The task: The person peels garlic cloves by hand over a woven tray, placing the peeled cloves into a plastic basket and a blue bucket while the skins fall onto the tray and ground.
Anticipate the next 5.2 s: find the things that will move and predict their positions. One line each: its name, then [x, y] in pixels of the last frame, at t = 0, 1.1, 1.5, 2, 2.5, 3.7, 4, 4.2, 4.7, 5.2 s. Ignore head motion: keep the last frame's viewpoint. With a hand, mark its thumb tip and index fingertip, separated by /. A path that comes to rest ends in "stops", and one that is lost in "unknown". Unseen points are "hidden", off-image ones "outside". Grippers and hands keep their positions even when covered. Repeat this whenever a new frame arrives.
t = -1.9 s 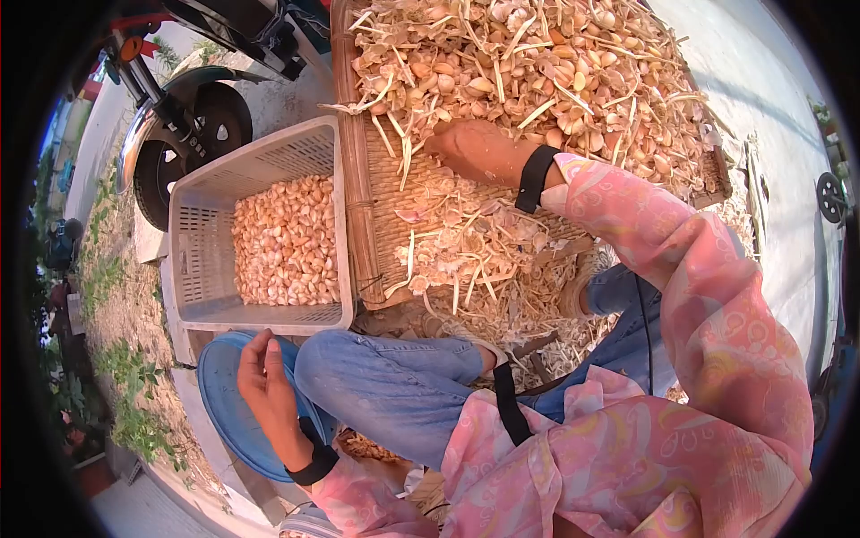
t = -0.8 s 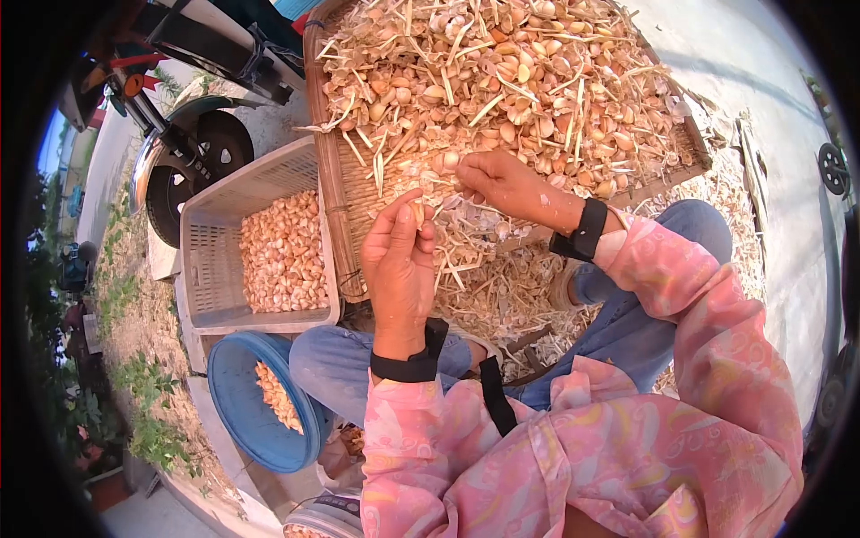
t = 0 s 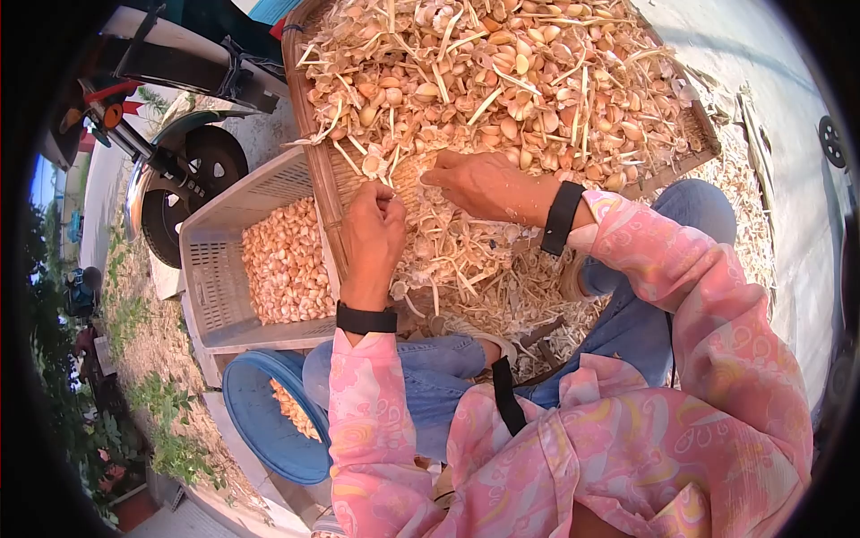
pale garlic clove: hidden [439, 207] [452, 205] [449, 205] [453, 214] [433, 238] [282, 249] hidden hidden hidden
tan garlic clove: hidden hidden hidden hidden hidden hidden hidden [447, 163] [397, 197] [449, 231]
left hand: [390, 203]/[383, 199] [421, 197]/[424, 189] [438, 201]/[439, 197] [439, 204]/[438, 201] [443, 209]/[444, 211] [422, 242]/[424, 221] [264, 265]/[279, 262] [248, 358]/[252, 359] [388, 214]/[385, 194] [444, 233]/[438, 220]
right hand: [455, 197]/[440, 186] [451, 205]/[430, 185] [458, 212]/[439, 193] [452, 215]/[442, 192] [453, 225]/[452, 198] [442, 195]/[442, 198] [471, 215]/[478, 211] [465, 165]/[453, 157] [409, 197]/[405, 186] [464, 244]/[482, 230]

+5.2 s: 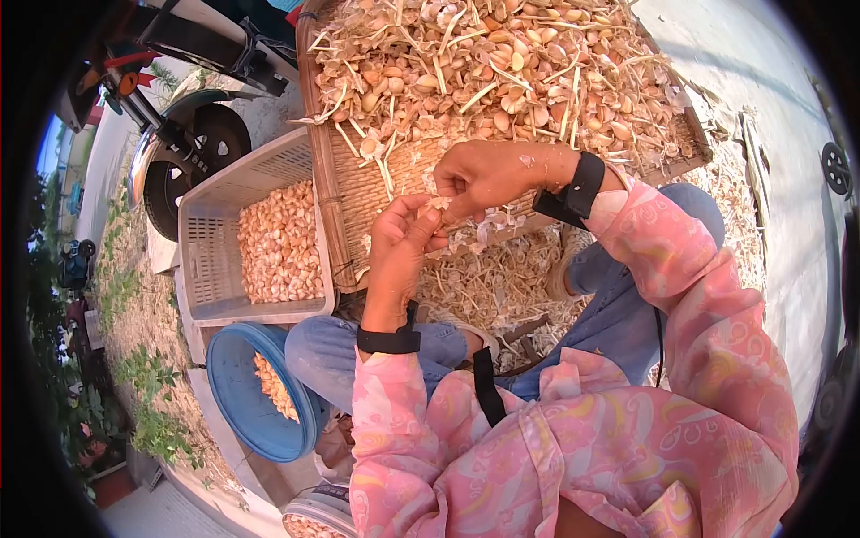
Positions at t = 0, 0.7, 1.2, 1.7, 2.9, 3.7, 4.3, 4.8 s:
tan garlic clove: [434, 207] [421, 208] [293, 311] hidden hidden hidden hidden hidden
left hand: [429, 208]/[425, 198] [409, 220]/[418, 207] [296, 314]/[297, 308] [408, 173]/[395, 160] outside [396, 212]/[391, 198] [385, 208]/[405, 201] [330, 187]/[345, 184]
right hand: [446, 219]/[465, 208] [424, 221]/[414, 212] [449, 247]/[475, 239] [480, 202]/[487, 199] [446, 161]/[431, 152] [425, 215]/[408, 191] [417, 230]/[403, 208] [409, 167]/[405, 160]

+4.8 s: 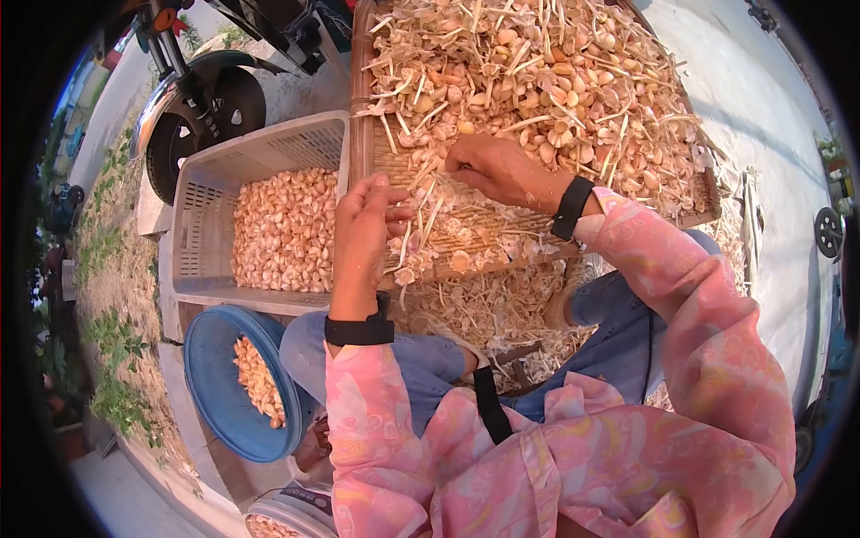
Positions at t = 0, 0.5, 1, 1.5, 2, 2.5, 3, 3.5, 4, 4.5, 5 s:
pinkish garlic clove: hidden [447, 209] [303, 210] [262, 243] hidden hidden hidden hidden hidden hidden hidden
slender garlic clove: hidden hidden hidden [457, 152] [474, 185] [484, 187] [476, 205] hidden hidden hidden hidden
white garlic clove: hidden hidden hidden hidden hidden hidden hidden hidden hidden [428, 165] [448, 160]
left hand: [382, 178]/[394, 179] [441, 186]/[462, 190] [299, 208]/[306, 221] [260, 238]/[256, 248] [361, 212]/[348, 198] [441, 205]/[443, 199] [460, 219]/[451, 227] [358, 212]/[373, 213] [438, 174]/[420, 164] [440, 172]/[429, 157] [449, 168]/[444, 161]
right hand: [462, 176]/[459, 168] [477, 278]/[484, 261] [463, 159]/[456, 149] [464, 155]/[457, 149] [482, 195]/[469, 182] [485, 200]/[482, 181] [483, 210]/[478, 199] [454, 162]/[446, 154] [460, 156]/[460, 150] [511, 201]/[509, 195] [503, 181]/[509, 174]

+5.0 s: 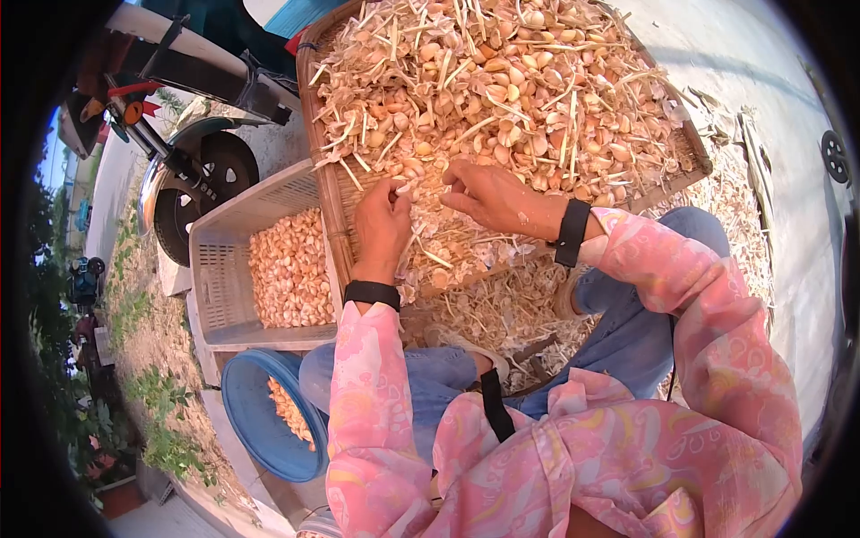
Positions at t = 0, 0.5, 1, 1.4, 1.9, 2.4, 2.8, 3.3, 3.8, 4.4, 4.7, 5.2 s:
white garlic clove: [403, 188] [410, 226] hidden hidden hidden hidden hidden hidden hidden hidden hidden hidden
yellowish garlic clove: hidden hidden hidden hidden [417, 201] [441, 197] [441, 172] hidden hidden hidden hidden hidden
left hand: [405, 196]/[400, 189] [421, 229]/[416, 217] outside outside outside [324, 247]/[319, 233] [418, 215]/[419, 211] [374, 250]/[389, 246] [268, 378]/[267, 371] [391, 252]/[399, 237] [370, 256]/[382, 242] [251, 291]/[252, 278]
right hand: [449, 199]/[458, 189] [434, 192]/[448, 215] [436, 210]/[437, 203] [417, 201]/[408, 197] [422, 201]/[409, 193] [450, 205]/[439, 198] [454, 190]/[455, 189] [410, 205]/[407, 197] [401, 198]/[395, 192] [401, 247]/[399, 243] [396, 222]/[398, 234] [401, 182]/[392, 171]

